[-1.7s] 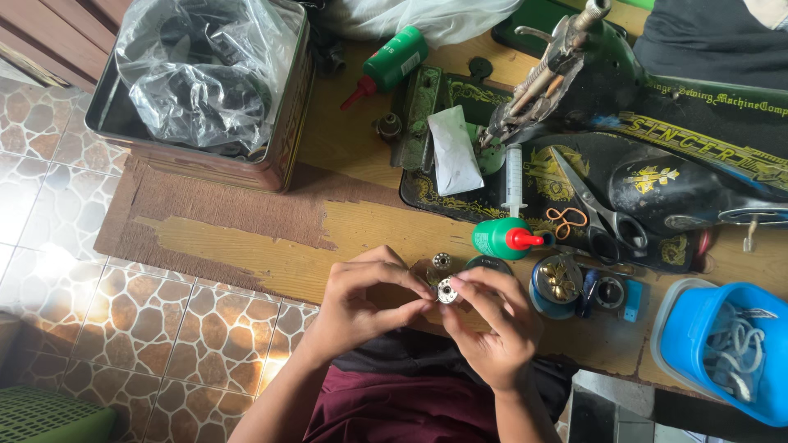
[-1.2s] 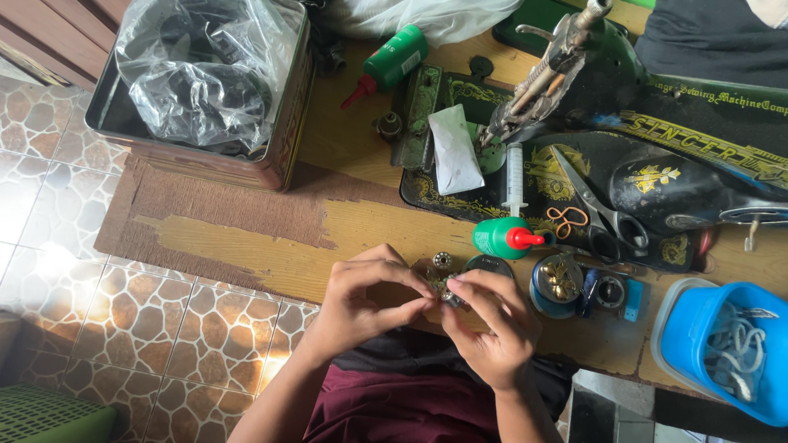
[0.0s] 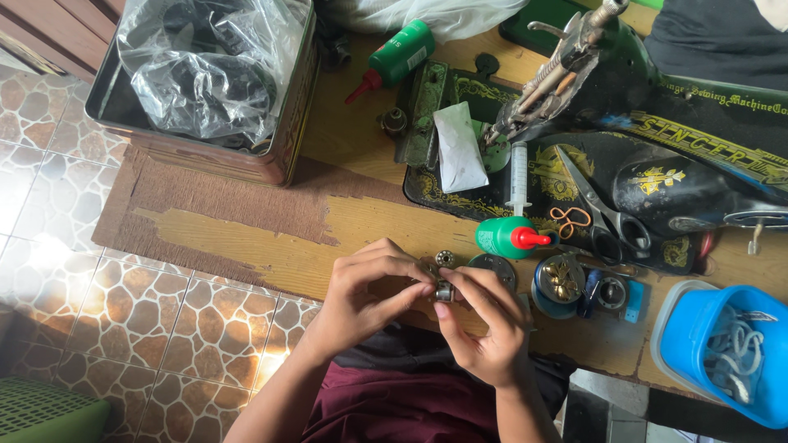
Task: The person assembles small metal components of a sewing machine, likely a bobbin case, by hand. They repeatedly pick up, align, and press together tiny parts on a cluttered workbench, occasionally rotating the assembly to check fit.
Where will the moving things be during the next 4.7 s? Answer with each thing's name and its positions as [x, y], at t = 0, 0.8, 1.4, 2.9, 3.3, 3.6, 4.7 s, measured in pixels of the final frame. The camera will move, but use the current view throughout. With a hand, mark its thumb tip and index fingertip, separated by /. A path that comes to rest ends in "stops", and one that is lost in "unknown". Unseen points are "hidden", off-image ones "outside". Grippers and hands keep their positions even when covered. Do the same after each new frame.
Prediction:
perforated metal bobbin: [446, 292] [449, 300] [452, 298] [452, 309] [453, 313] [452, 315] [458, 304]
left hand: [425, 292]/[424, 279] [425, 291]/[426, 278] [429, 294]/[432, 281] [433, 323]/[443, 285] [427, 304]/[435, 290] [427, 307]/[434, 292] [437, 312]/[436, 300]
right hand: [441, 299]/[448, 270] [449, 307]/[456, 280] [450, 307]/[465, 280] [448, 317]/[467, 291] [452, 321]/[468, 293] [450, 321]/[465, 294] [442, 310]/[475, 290]

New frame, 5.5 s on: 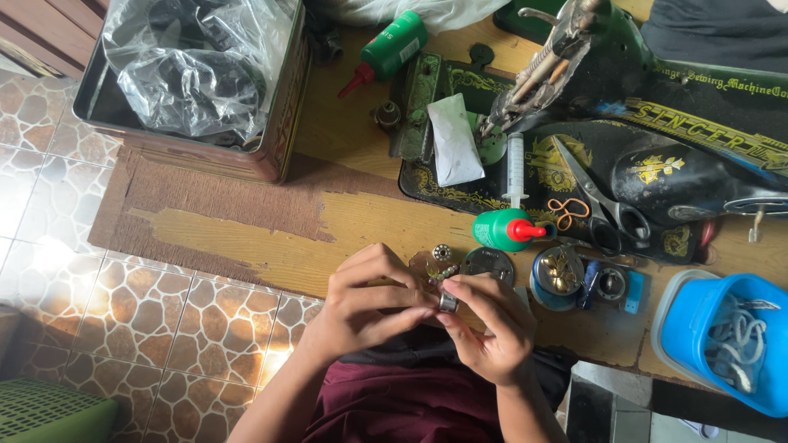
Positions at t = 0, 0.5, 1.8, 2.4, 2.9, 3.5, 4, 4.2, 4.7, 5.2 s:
left hand: [430, 313]/[430, 301] [427, 307]/[426, 298] [426, 323]/[422, 292] [434, 329]/[438, 283] [433, 318]/[436, 284] [426, 315]/[432, 283] [429, 321]/[439, 300] [430, 320]/[442, 304] [431, 323]/[445, 307] [430, 328]/[440, 312]
right hand: [439, 307]/[452, 280] [434, 313]/[442, 274] [428, 314]/[442, 291] [441, 310]/[461, 290] [440, 311]/[453, 281] [442, 316]/[456, 306] [459, 309]/[469, 302] stops

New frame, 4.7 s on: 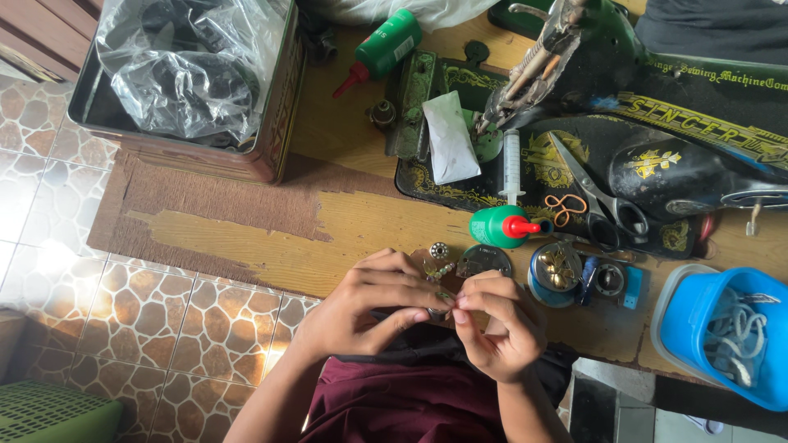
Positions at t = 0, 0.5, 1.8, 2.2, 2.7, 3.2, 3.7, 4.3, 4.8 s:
left hand: [429, 321]/[442, 305] [428, 326]/[438, 310] [432, 311]/[427, 288] [430, 304]/[427, 289] [430, 307]/[433, 290] [432, 307]/[433, 291] [435, 313]/[433, 300] [436, 317]/[429, 308] [433, 315]/[439, 290]
right hand: [457, 302]/[468, 297] [454, 303]/[465, 296] [449, 295]/[458, 291] [453, 293]/[462, 288] [450, 302]/[460, 295] [438, 313]/[447, 304] [446, 306]/[458, 298] [449, 307]/[460, 298] [438, 310]/[450, 304]

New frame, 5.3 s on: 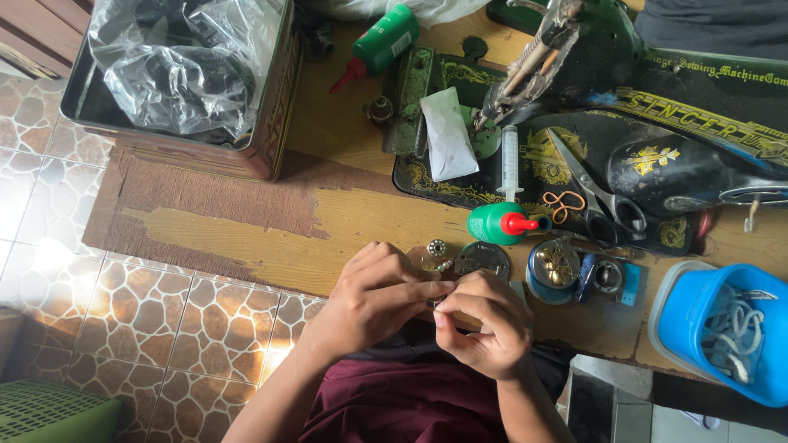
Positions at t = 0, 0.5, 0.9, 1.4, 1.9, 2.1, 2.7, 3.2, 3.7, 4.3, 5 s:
perforated metal bobbin: [435, 303] [431, 302] [432, 296] [452, 287] [446, 289] [448, 293] [450, 291] [442, 296] [450, 291] stops
left hand: [426, 309]/[447, 283] [429, 301]/[435, 289] [428, 303]/[422, 286] [432, 308]/[427, 277] [426, 296]/[422, 283] [429, 298]/[423, 284] [427, 294]/[425, 272] [426, 290]/[423, 280] stops
right hand: [437, 306]/[445, 302] [453, 291]/[458, 286] [429, 305]/[447, 278] [441, 295]/[463, 270] [440, 297]/[458, 269] [440, 297]/[453, 270] [441, 293]/[459, 269] [433, 297]/[450, 275] [442, 291]/[460, 271] [440, 292]/[459, 275] [437, 292]/[454, 276]

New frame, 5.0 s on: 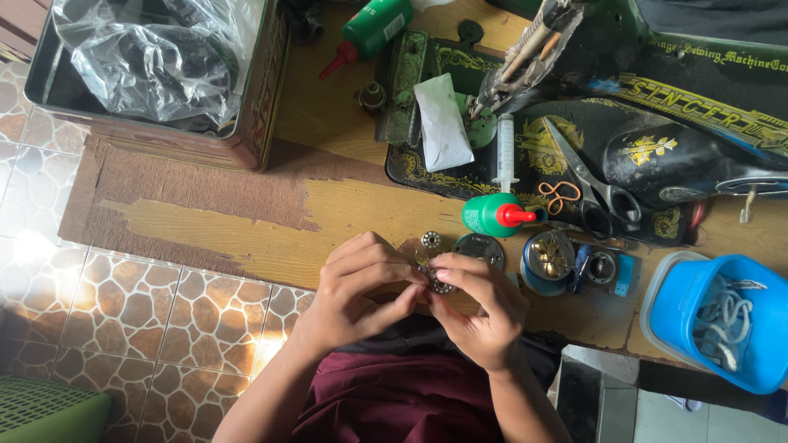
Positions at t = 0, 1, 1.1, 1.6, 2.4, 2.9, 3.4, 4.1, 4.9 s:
perforated metal bobbin: [442, 283] [458, 285] [458, 285] [442, 275] [435, 263] [430, 275] [429, 279] [428, 279] [421, 282]
left hand: [420, 289]/[417, 276] [424, 314]/[435, 293] [426, 307]/[435, 290] [438, 293]/[431, 263] [425, 277]/[427, 256] [418, 288]/[423, 265] [415, 288]/[434, 256] [426, 297]/[433, 259] [424, 302]/[412, 265]
right hand: [428, 285]/[446, 269] [430, 289]/[469, 270] [429, 287]/[466, 270] [434, 277]/[446, 260] [435, 277]/[454, 255] [429, 288]/[449, 265] [434, 285]/[446, 268] [436, 297]/[447, 282] [446, 287]/[452, 277]

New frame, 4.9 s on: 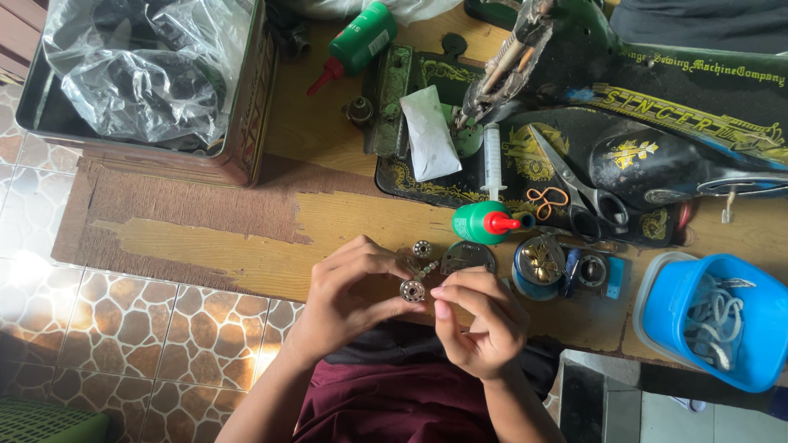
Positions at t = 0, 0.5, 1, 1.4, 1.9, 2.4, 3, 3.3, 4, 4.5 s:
perforated metal bobbin: [412, 290] [412, 285] [423, 286] [427, 290] [427, 296] [429, 301] [431, 311] [432, 312] stops
left hand: [416, 310]/[403, 274] [416, 299]/[403, 269] [420, 299]/[417, 271] [422, 311]/[429, 265] [419, 314]/[430, 280] [424, 324]/[423, 300] [427, 322]/[432, 300] [428, 330]/[427, 305] [425, 331]/[423, 312] [422, 331]/[422, 314]
right hand: [438, 295]/[442, 285] [424, 294]/[435, 283] [434, 288]/[442, 283] [437, 293]/[446, 288] [437, 302]/[448, 295] [439, 304]/[450, 296] [438, 311]/[448, 305] [443, 308]/[452, 300] stops

